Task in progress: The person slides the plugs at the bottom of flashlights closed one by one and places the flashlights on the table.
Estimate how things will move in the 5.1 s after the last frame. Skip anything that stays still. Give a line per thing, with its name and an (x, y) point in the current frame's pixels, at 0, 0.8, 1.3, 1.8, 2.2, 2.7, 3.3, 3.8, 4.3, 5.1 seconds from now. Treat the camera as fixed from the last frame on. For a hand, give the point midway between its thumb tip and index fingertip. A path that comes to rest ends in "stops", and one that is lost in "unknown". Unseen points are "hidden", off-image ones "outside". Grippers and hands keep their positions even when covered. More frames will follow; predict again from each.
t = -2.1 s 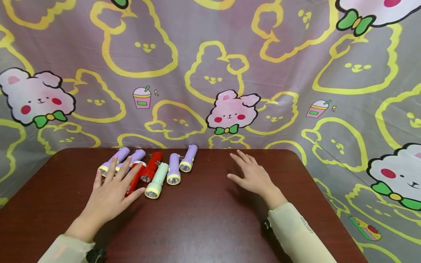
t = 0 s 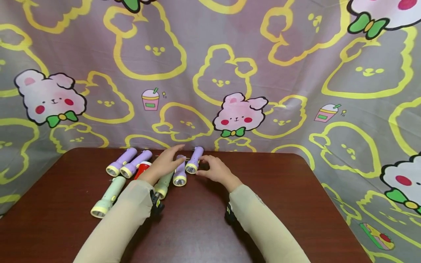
purple flashlight with yellow rim: (195, 160) (195, 160) (195, 160) (195, 159) (196, 157) (199, 153) (200, 153) (203, 154) (206, 156) (213, 163)
left hand: (184, 152) (190, 152) (193, 155) (194, 155) (196, 154) (199, 151) (200, 150) (202, 152) (203, 156) (211, 164)
right hand: (197, 166) (197, 166) (197, 162) (197, 163) (198, 161) (201, 157) (203, 155) (207, 154) (209, 156) (215, 158)

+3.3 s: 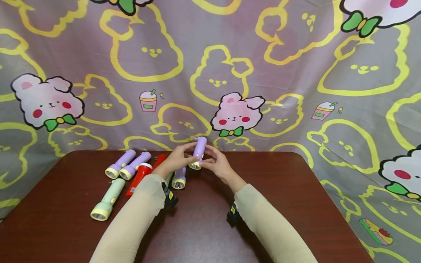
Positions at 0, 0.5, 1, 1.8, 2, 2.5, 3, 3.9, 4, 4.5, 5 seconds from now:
purple flashlight with yellow rim: (199, 153) (201, 154) (204, 156) (211, 163) (212, 165) (216, 171) (217, 180) (218, 189) stops
left hand: (198, 150) (200, 152) (202, 156) (209, 164) (210, 167) (214, 173) (210, 178) (210, 170) (210, 170) (214, 173) (215, 174)
right hand: (202, 155) (205, 154) (208, 155) (213, 158) (214, 160) (218, 165) (220, 174) (219, 182) stops

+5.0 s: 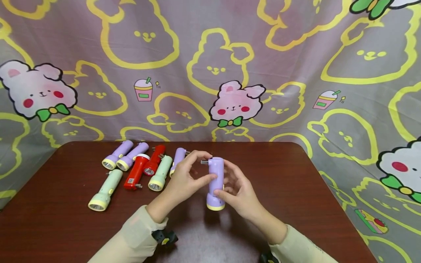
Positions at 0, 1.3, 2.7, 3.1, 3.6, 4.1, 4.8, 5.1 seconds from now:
purple flashlight with yellow rim: (216, 183) (213, 188) (212, 191) (214, 187) (214, 186) (221, 188) (231, 190) (237, 191)
left hand: (213, 167) (211, 173) (213, 175) (214, 171) (214, 169) (221, 171) (230, 174) (235, 174)
right hand: (216, 176) (213, 181) (212, 184) (213, 180) (215, 179) (221, 180) (231, 183) (236, 184)

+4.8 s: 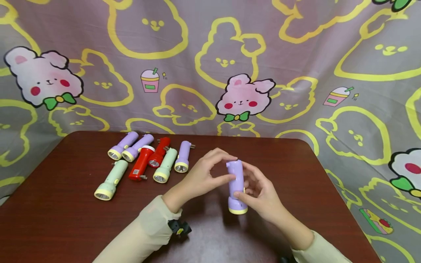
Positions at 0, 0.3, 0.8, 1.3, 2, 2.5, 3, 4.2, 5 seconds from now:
purple flashlight with yellow rim: (237, 186) (243, 188) (251, 189) (257, 189) (261, 190) (260, 190) (260, 190) stops
left hand: (236, 170) (242, 171) (250, 172) (255, 172) (259, 175) stops
right hand: (237, 179) (242, 180) (252, 182) (256, 182) (260, 184) stops

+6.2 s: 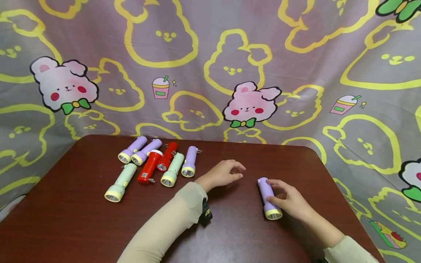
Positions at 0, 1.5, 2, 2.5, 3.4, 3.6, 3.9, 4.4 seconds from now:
left hand: (244, 173) (201, 152) (194, 149) (195, 149) (197, 153) (199, 154) (201, 156) (202, 156)

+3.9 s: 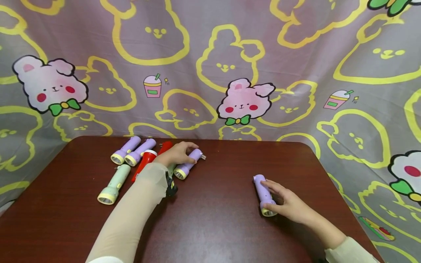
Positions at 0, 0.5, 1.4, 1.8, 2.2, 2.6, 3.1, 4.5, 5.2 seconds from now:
purple flashlight with yellow rim: (189, 164) (190, 164) (191, 162) (191, 161) (191, 162) (191, 164) (194, 168) (210, 181) (218, 183)
left hand: (196, 155) (197, 155) (198, 153) (198, 152) (198, 152) (199, 154) (201, 157) (217, 170) (224, 173)
right hand: (262, 195) (263, 195) (263, 195) (262, 195) (263, 195) (263, 195) (263, 195) (257, 178) (242, 171)

